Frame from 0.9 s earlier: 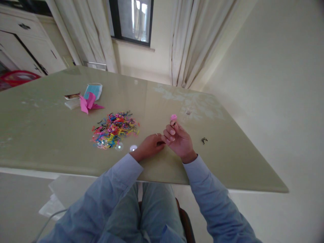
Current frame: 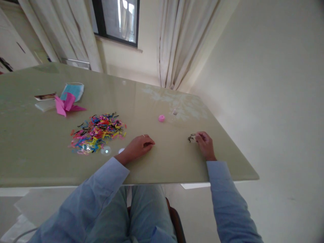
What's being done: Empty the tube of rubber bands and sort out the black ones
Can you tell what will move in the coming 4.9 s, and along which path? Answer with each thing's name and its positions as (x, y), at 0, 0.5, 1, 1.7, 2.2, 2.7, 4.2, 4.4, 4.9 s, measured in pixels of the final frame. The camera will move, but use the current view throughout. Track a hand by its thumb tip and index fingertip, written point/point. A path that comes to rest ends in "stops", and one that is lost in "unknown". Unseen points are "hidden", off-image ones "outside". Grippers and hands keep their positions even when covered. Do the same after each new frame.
black rubber band: hidden hidden hidden hidden hidden hidden (161, 131) (166, 131) (190, 132)
left hand: (150, 145)/(154, 146) (150, 145)/(154, 146) (142, 138)/(145, 138) (106, 111)/(109, 112) (116, 117)/(116, 119) (118, 110)/(118, 112) (160, 135)/(157, 131) (164, 133)/(161, 130) (189, 132)/(189, 132)
right hand: (195, 134)/(195, 136) (193, 137)/(192, 137) (182, 145)/(179, 145) (181, 146)/(178, 146) (182, 146)/(178, 146) (181, 146)/(178, 146) (182, 145)/(179, 145) (182, 145)/(179, 145) (180, 152)/(176, 152)

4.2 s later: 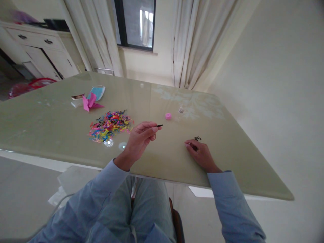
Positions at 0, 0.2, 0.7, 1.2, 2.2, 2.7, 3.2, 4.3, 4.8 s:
black rubber band: (159, 126) (164, 126) (196, 131) hidden hidden hidden hidden hidden hidden
black rubber band: hidden hidden hidden hidden hidden hidden (121, 118) (146, 109) (159, 110)
left hand: (158, 129)/(156, 126) (161, 127)/(160, 125) (195, 131)/(194, 131) (189, 135)/(193, 133) (154, 135)/(158, 134) unknown
right hand: (187, 145)/(184, 144) (187, 145)/(184, 144) (184, 151)/(179, 150) (185, 149)/(182, 149) (140, 120)/(140, 119) (124, 121)/(124, 122) (123, 119)/(122, 120) (146, 113)/(149, 112) (157, 116)/(160, 113)

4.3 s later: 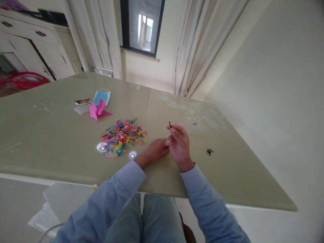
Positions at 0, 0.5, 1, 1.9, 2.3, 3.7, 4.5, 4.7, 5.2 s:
black rubber band: (170, 124) (182, 126) (179, 134) (211, 150) hidden hidden hidden hidden hidden
right hand: (172, 129)/(172, 127) (181, 132)/(182, 128) (183, 137)/(183, 135) (215, 149)/(213, 147) (186, 156)/(181, 156) (171, 149)/(168, 150) stops

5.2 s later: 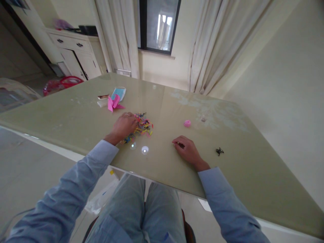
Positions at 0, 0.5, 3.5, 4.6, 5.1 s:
black rubber band: hidden hidden (203, 135) (227, 148) hidden
left hand: (137, 121)/(136, 124) (137, 120)/(138, 121) (206, 142)/(200, 137) (221, 146)/(227, 148) (218, 146)/(222, 146)

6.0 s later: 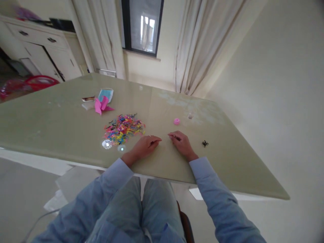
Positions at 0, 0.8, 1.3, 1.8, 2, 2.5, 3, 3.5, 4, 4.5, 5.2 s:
black rubber band: hidden hidden (137, 113) (138, 114) (144, 110) (185, 124) (205, 134) (212, 134) (211, 135) (205, 137) (209, 142)
left hand: (158, 142)/(163, 141) (157, 143)/(162, 142) (156, 143)/(159, 146) (156, 143)/(161, 144) (156, 142)/(161, 142) (157, 142)/(159, 142) (157, 140)/(157, 140) (158, 139)/(157, 139) (157, 139)/(157, 138) (157, 139)/(157, 139) (158, 141)/(157, 141)
right hand: (170, 136)/(167, 136) (143, 117)/(141, 117) (140, 113)/(136, 113) (140, 114)/(139, 116) (146, 112)/(145, 113) (186, 126)/(184, 131) (210, 136)/(205, 139) (214, 138)/(210, 142) (211, 139)/(209, 144) (205, 140)/(203, 146) (212, 144)/(210, 146)

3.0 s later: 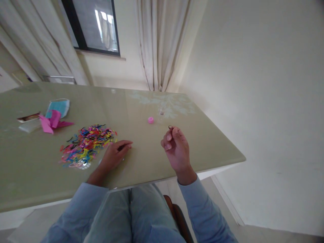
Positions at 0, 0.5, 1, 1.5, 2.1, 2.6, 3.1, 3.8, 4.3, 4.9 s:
black rubber band: (170, 128) (175, 126) (175, 128) (171, 131) (180, 134) hidden hidden hidden hidden hidden
left hand: (131, 145)/(133, 144) (131, 144)/(132, 143) (131, 143)/(132, 143) (131, 144)/(132, 144) (132, 146)/(133, 146) (131, 146)/(133, 145) (125, 145)/(129, 143) (109, 143)/(110, 140) unknown
right hand: (174, 128)/(171, 132) (177, 131)/(176, 134) (174, 132)/(175, 137) (171, 134)/(172, 140) (182, 135)/(182, 137) (183, 134)/(183, 132) (158, 145)/(156, 144) (147, 140)/(146, 141) stops

